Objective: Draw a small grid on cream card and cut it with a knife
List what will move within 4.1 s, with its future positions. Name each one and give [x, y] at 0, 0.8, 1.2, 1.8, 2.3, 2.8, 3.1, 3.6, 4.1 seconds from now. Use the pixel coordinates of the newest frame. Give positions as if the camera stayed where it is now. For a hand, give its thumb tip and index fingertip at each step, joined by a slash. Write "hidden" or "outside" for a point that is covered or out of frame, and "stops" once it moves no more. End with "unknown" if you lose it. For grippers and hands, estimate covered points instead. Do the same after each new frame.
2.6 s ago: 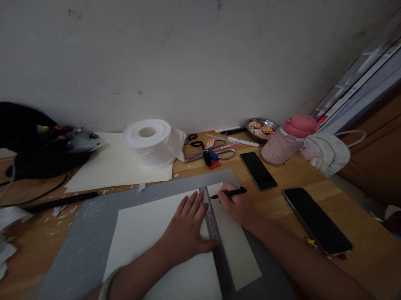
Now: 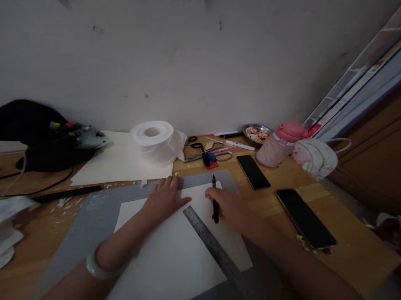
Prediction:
black pen: [215, 199] [225, 243] [227, 223] [220, 206] [224, 206] stops
steel ruler: [214, 249] [220, 251] [219, 232] [215, 215] stops
cream card sheet: [175, 248] [159, 258] [139, 275] [134, 268] stops
left hand: [188, 197]/[180, 182] [180, 200]/[174, 204] [157, 213]/[157, 203] [172, 247]/[180, 238] [174, 251]/[184, 236] [174, 252]/[184, 239] stops
right hand: [212, 202]/[208, 204] [227, 261]/[221, 250] [232, 237]/[226, 233] [228, 215]/[219, 214] stops

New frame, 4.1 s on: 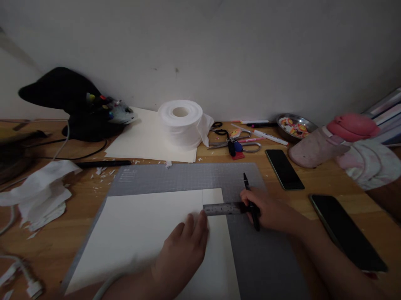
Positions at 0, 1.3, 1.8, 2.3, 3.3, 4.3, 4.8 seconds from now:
black pen: [251, 202] [251, 201] [251, 201] [251, 195] [226, 192] [226, 192] [231, 190]
left hand: [196, 236]/[204, 226] [196, 235]/[207, 224] [206, 231]/[211, 219] [211, 237]/[214, 219] stops
right hand: [254, 214]/[247, 210] [253, 213]/[247, 209] [253, 213]/[246, 208] [236, 189]/[226, 189] [210, 192]/[218, 195] [210, 194]/[217, 195] [218, 192]/[223, 195]

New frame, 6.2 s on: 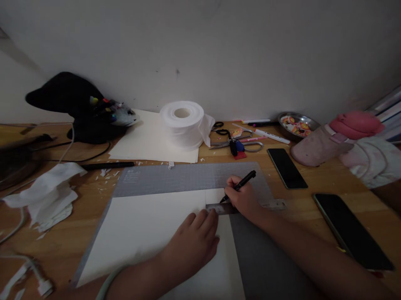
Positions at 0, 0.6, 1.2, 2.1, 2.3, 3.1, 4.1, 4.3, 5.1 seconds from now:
black pen: [238, 187] [238, 186] [241, 181] [233, 209] [234, 209] [235, 218] [242, 199] [256, 184] [233, 192]
steel ruler: [246, 207] [246, 207] [246, 207] [244, 212] [245, 217] [254, 216] [245, 204] [234, 185] [223, 191]
left hand: [215, 237]/[218, 219] [216, 237]/[219, 218] [215, 236]/[218, 219] [215, 239]/[218, 224] [218, 246]/[222, 230] [225, 268]/[220, 266] [216, 225]/[213, 247] [211, 218]/[216, 229] [223, 253]/[227, 258]
right hand: [226, 189]/[233, 191] [227, 189]/[233, 191] [228, 182]/[235, 185] [240, 214]/[231, 210] [241, 211]/[231, 208] [243, 217]/[230, 214] [239, 202]/[232, 199] [241, 179]/[251, 182] [226, 190]/[229, 194]

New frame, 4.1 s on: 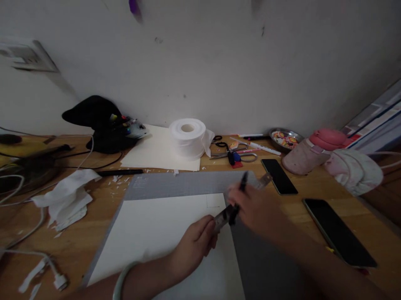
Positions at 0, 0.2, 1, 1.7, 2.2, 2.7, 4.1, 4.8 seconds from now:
black pen: [238, 198] [250, 186] [231, 196] stops
steel ruler: [241, 202] [231, 186] [222, 195] [222, 194] [222, 195] [222, 193] stops
left hand: [217, 220]/[214, 241] [213, 212]/[217, 225] [223, 249]/[227, 255] [221, 250]/[228, 255] [221, 254]/[228, 250] [226, 263]/[235, 233] [225, 256]/[233, 232] [225, 256]/[232, 232]
right hand: [236, 200]/[230, 199] [237, 181]/[246, 184] [225, 193]/[228, 197] [226, 199]/[225, 198] stops

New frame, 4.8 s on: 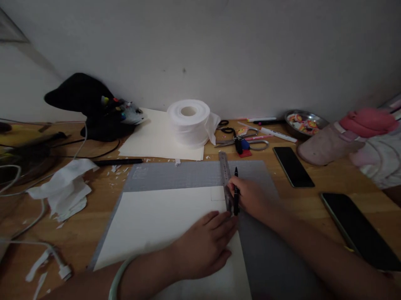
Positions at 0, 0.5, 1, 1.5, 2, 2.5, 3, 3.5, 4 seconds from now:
black pen: [236, 192] [236, 192] [236, 191] [257, 179] [246, 183] stops
left hand: [231, 255]/[239, 229] [231, 254]/[239, 228] [230, 254]/[241, 229] [224, 251]/[238, 228] stops
right hand: [234, 191]/[233, 194] [234, 192]/[233, 193] [234, 191]/[233, 193] [245, 171]/[237, 171] [229, 187]/[235, 190] [229, 188]/[234, 191] [228, 189]/[234, 192] [228, 188]/[233, 191] [229, 185]/[234, 188]

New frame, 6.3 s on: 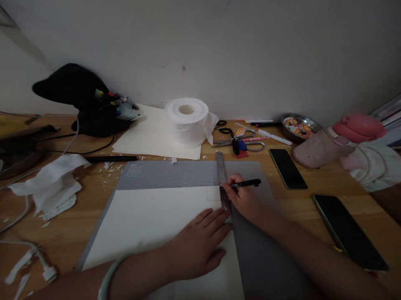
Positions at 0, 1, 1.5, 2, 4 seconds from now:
black pen: [241, 184] [241, 185] [245, 185] [249, 179] [243, 181]
steel ruler: [224, 185] [224, 185] [223, 185] [232, 211] [233, 224]
left hand: [221, 253]/[233, 230] [223, 253]/[233, 229] [223, 254]/[233, 229] [227, 275]/[238, 261] unknown
right hand: [226, 185]/[228, 186] [226, 185]/[227, 186] [227, 184]/[229, 185] [239, 171]/[234, 169] [236, 176]/[231, 172]

